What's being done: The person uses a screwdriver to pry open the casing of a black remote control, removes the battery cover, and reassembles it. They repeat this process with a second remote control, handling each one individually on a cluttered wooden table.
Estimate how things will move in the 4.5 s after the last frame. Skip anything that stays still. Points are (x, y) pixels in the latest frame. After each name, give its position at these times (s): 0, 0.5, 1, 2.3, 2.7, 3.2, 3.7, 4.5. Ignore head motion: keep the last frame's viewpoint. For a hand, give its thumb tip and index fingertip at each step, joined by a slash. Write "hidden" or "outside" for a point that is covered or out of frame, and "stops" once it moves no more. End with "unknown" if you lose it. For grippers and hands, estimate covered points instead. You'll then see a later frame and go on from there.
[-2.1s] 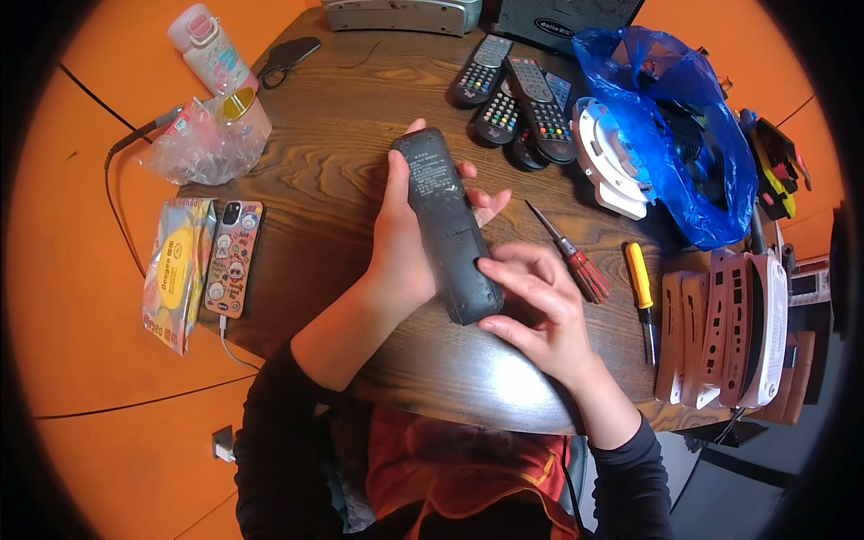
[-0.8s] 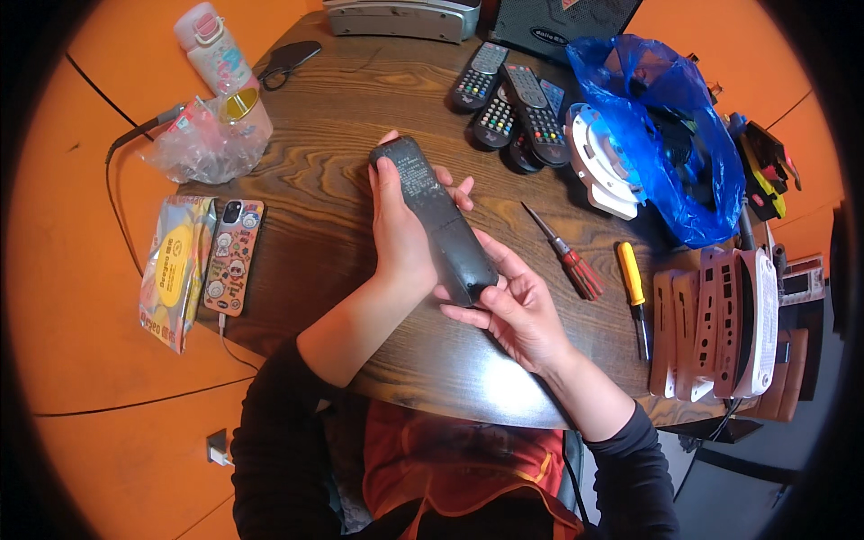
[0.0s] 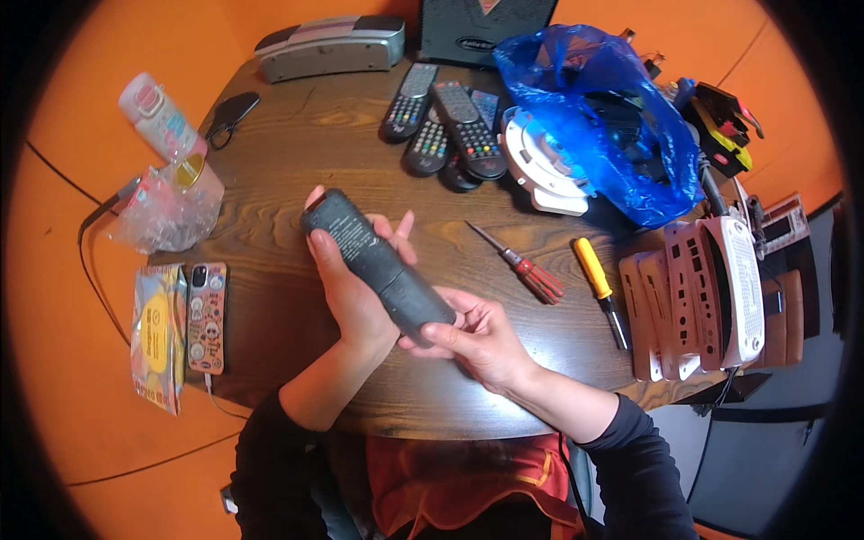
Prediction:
worn black remote control with printed back label: (379, 267) (473, 101) (407, 125) stops
long glossy black remote control: hidden hidden hidden (608, 112) (605, 101) (458, 120) (452, 128) (452, 128)
left hand: (303, 233)/(324, 185) (338, 210)/(346, 172) (367, 218)/(383, 178) (399, 216)/(412, 189) (401, 216)/(415, 190) unknown
right hand: (424, 329)/(408, 292) (488, 144)/(501, 116) (552, 125)/(546, 88) (621, 132)/(616, 114) (638, 116)/(645, 92) (473, 165)/(457, 133) (563, 179)/(572, 170) (591, 125)/(588, 121)

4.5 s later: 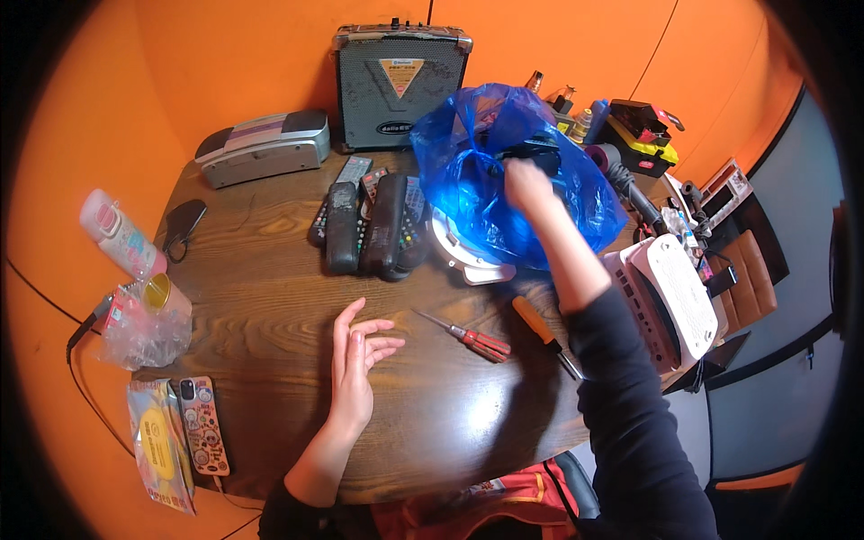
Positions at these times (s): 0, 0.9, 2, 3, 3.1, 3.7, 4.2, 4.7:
black remote control with dark buttons: hidden hidden (562, 201) (538, 206) (553, 195) (569, 191) hidden hidden
blue plastic bag: (513, 175) (514, 190) (515, 200) (515, 200) (515, 200) (522, 189) (524, 198) (533, 187)
right hand: (512, 182)/(508, 178) (550, 217)/(549, 209) (565, 201)/(579, 184) (556, 219)/(572, 203) (571, 211)/(587, 196) (564, 216)/(563, 195) (583, 252)/(575, 241) (615, 228)/(606, 224)

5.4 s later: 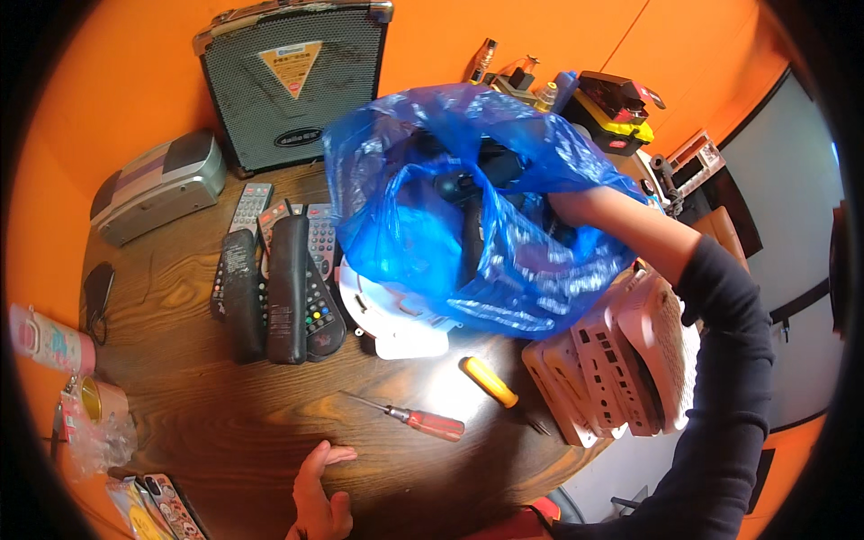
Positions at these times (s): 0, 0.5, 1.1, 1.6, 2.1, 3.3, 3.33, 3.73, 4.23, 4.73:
long black Vizio remote control: hidden (562, 185) (306, 476) (293, 420) (306, 442) (304, 467) (305, 466) (318, 479) (334, 471) (341, 500)
blue plastic bag: (479, 209) (491, 198) (488, 330) stops
left hand: (348, 491)/(321, 441) (351, 475)/(333, 432) (395, 514)/(379, 427) (355, 473)/(312, 397) (341, 475)/(310, 409) (289, 475)/(310, 437) (287, 476)/(311, 437) (307, 488)/(310, 438) (387, 507)/(373, 510) (396, 530)/(393, 533)
right hand: (557, 214)/(546, 205) (563, 177)/(556, 164) (401, 484)/(359, 477) (373, 480)/(351, 428) (392, 514)/(357, 443) (397, 503)/(400, 431) (397, 503)/(398, 434) (390, 504)/(377, 474) (401, 487)/(378, 479) (407, 532)/(389, 522)

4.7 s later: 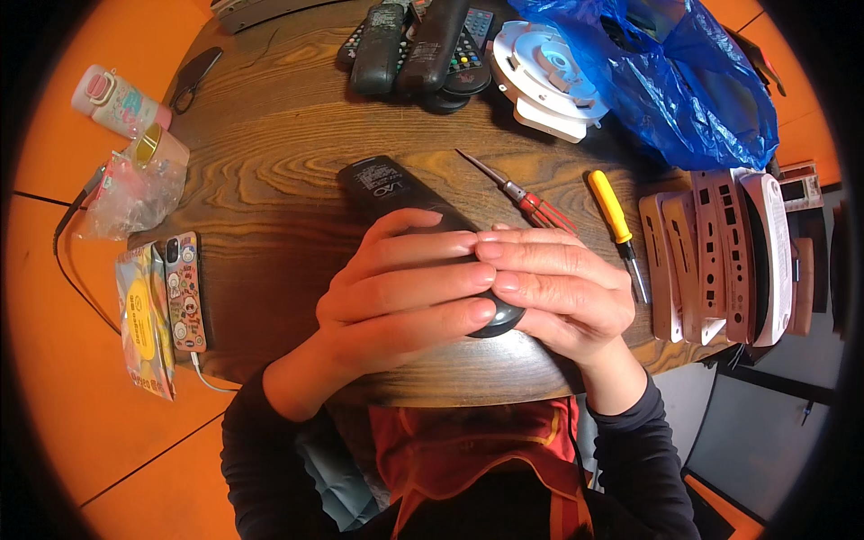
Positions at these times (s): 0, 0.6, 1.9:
long black Vizio remote control: (429, 227) (415, 233) (482, 299)
left hand: (474, 317)/(481, 300) (479, 315)/(476, 295) (464, 322)/(461, 262)
right hand: (490, 321)/(487, 273) (485, 310)/(489, 266) (511, 368)/(511, 305)

